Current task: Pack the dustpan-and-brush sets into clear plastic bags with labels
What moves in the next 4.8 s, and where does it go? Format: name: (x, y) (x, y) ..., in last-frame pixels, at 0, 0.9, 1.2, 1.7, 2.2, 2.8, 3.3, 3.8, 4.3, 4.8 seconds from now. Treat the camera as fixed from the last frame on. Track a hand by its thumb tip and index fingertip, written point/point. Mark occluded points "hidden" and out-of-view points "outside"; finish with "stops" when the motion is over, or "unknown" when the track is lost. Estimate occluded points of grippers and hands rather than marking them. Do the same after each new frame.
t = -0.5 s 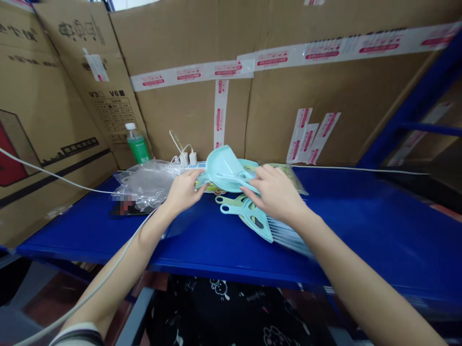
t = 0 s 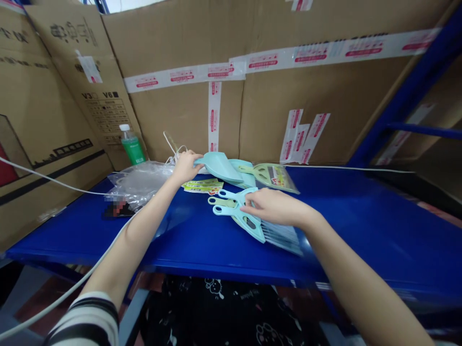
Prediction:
light blue dustpan: (219, 165) (230, 164) (241, 168) (236, 167) stops
light blue hand brush: (249, 200) (267, 210) stops
pale green dustpan: (274, 177) (273, 169) (269, 167) (260, 171) (248, 172) (220, 185) (229, 197) (229, 196) (233, 203) (238, 219)
pale green hand brush: (274, 175) (273, 168) (269, 166) (260, 170) (248, 171) (220, 182) (226, 194) (226, 194) (232, 200) (236, 215)
clear plastic bag: (279, 179) (275, 172) (270, 170) (261, 174) (250, 175) (225, 190) (232, 200) (232, 199) (237, 206) (241, 224)
yellow printed paper label: (279, 176) hidden hidden hidden hidden (226, 178) (234, 193) (231, 192) (259, 165) (196, 183)
left hand: (201, 164)/(204, 159) (208, 160)/(214, 157) (222, 162)/(229, 160) (215, 162)/(224, 162) (224, 167)/(232, 159) (203, 194)/(206, 183) (207, 204)/(210, 193) (206, 203)/(210, 192) (209, 208)/(215, 197) (216, 216)/(223, 204)
right hand: (241, 202)/(252, 212) (280, 175)/(274, 175) (276, 176)/(272, 175) (267, 178)/(262, 177) (262, 179)/(256, 178) (235, 193)/(230, 198) (244, 187)/(247, 192) (245, 183)/(240, 181) (269, 167)/(260, 152) (207, 177)/(199, 175)

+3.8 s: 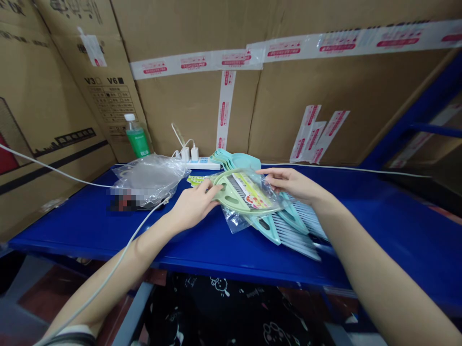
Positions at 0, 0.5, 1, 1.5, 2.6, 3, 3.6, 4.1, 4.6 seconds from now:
pale green dustpan: (244, 194) (250, 202) (259, 221) (240, 193) (243, 185) (241, 177) (244, 177) (243, 186) (238, 177)
pale green hand brush: (241, 192) (249, 199) (256, 216) (238, 190) (242, 183) (240, 174) (242, 174) (241, 183) (239, 181)
clear plastic bag: (248, 198) (254, 205) (262, 225) (244, 197) (245, 189) (242, 179) (151, 168) (151, 172) (151, 172)
yellow printed paper label: (250, 190) (280, 162) (207, 179) (198, 181) stops
left hand: (215, 200)/(220, 188) (219, 206)/(225, 194) (227, 215)/(234, 202) (213, 194)/(220, 188) (210, 188)/(221, 181) (203, 186)/(223, 187) (162, 178)/(162, 186) (212, 192)/(213, 180) (218, 193)/(216, 182)
right hand: (259, 181)/(252, 179) (285, 165)/(275, 149) (215, 173)/(207, 171) (256, 176)/(258, 177) (250, 178)/(251, 176) (257, 170)/(253, 169) (257, 169)/(256, 166) (252, 178)/(248, 176) (230, 203)/(237, 204)

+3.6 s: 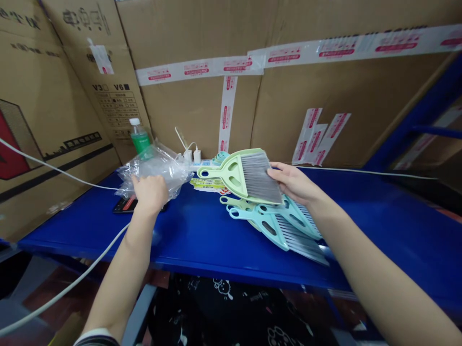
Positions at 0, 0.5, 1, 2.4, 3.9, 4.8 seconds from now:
light blue hand brush: (297, 215) (297, 215) (297, 215) hidden (312, 215) (306, 201)
pale green dustpan: (247, 179) (246, 188) (242, 179) (253, 167) (271, 171) (271, 171)
pale green hand brush: (245, 176) (244, 185) (241, 183) (290, 198) (303, 205) (297, 186)
stack of blue and green brushes: (278, 230) (278, 230) (278, 230) (278, 230) (287, 245) (266, 213)
left hand: (166, 180)/(166, 188) (215, 193)/(216, 182) (222, 194)/(219, 184) (228, 157)/(237, 160) (272, 219)/(260, 216) (242, 201)/(244, 198)
right hand: (260, 171)/(259, 168) (255, 180)/(251, 178) (233, 204)/(241, 206) (288, 209)/(292, 210) (285, 201)/(293, 207) (291, 185)/(300, 194)

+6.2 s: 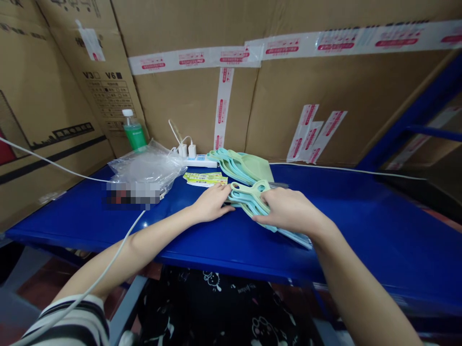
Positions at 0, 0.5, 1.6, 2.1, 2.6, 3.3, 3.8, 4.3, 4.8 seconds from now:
pale green dustpan: (256, 166) (256, 166) (256, 166) (272, 173) (251, 165) (241, 164) (242, 163) (246, 164) (246, 164)
pale green hand brush: (270, 198) (281, 207) (293, 195) (298, 200) stops
stack of blue and green brushes: (266, 213) (279, 221) (293, 208) (299, 213) stops
left hand: (233, 208)/(237, 192) (243, 215)/(245, 211) (216, 211)/(220, 210) (215, 213)/(219, 212) (215, 213)/(219, 213) (215, 214)/(216, 214) (215, 214)/(216, 214) (209, 205)/(212, 205) (206, 201)/(207, 198)
right hand: (255, 213)/(266, 212) (265, 225)/(285, 226) (270, 198)/(286, 202) (267, 175)/(263, 175) (245, 158)/(239, 155) (231, 161)/(229, 156) (233, 163)/(232, 157) (217, 195)/(214, 194) (217, 195)/(212, 193)

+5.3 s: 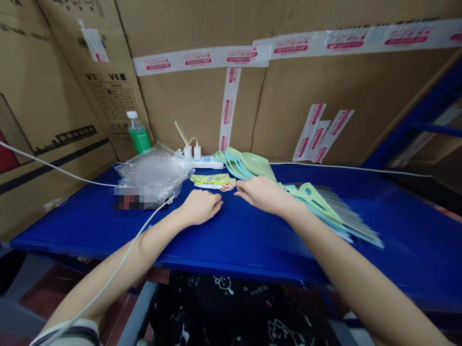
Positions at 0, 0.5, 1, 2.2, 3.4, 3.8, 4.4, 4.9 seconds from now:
left hand: (219, 202)/(213, 208) (219, 206)/(216, 207) (221, 205)/(217, 207) (223, 209)/(216, 211) (225, 211)/(216, 215) stops
right hand: (237, 193)/(239, 196) (239, 200)/(242, 204) (241, 191)/(243, 198) (257, 198)/(249, 194) (238, 195)/(235, 199) (236, 197)/(231, 194) stops

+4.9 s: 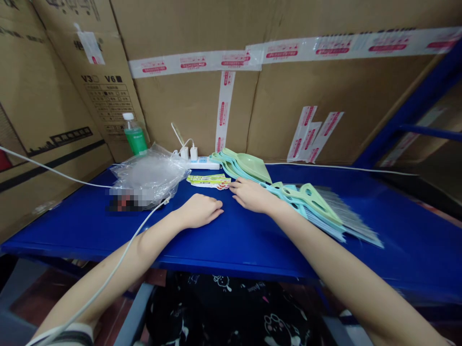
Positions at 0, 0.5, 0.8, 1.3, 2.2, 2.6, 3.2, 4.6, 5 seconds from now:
right hand: (233, 196)/(230, 195) (231, 196)/(229, 193) (233, 192)/(227, 192) (236, 191)/(228, 192) (234, 193)/(227, 195) (234, 192)/(226, 193) (234, 193)/(228, 195) (242, 199)/(238, 204) (239, 200)/(239, 205)

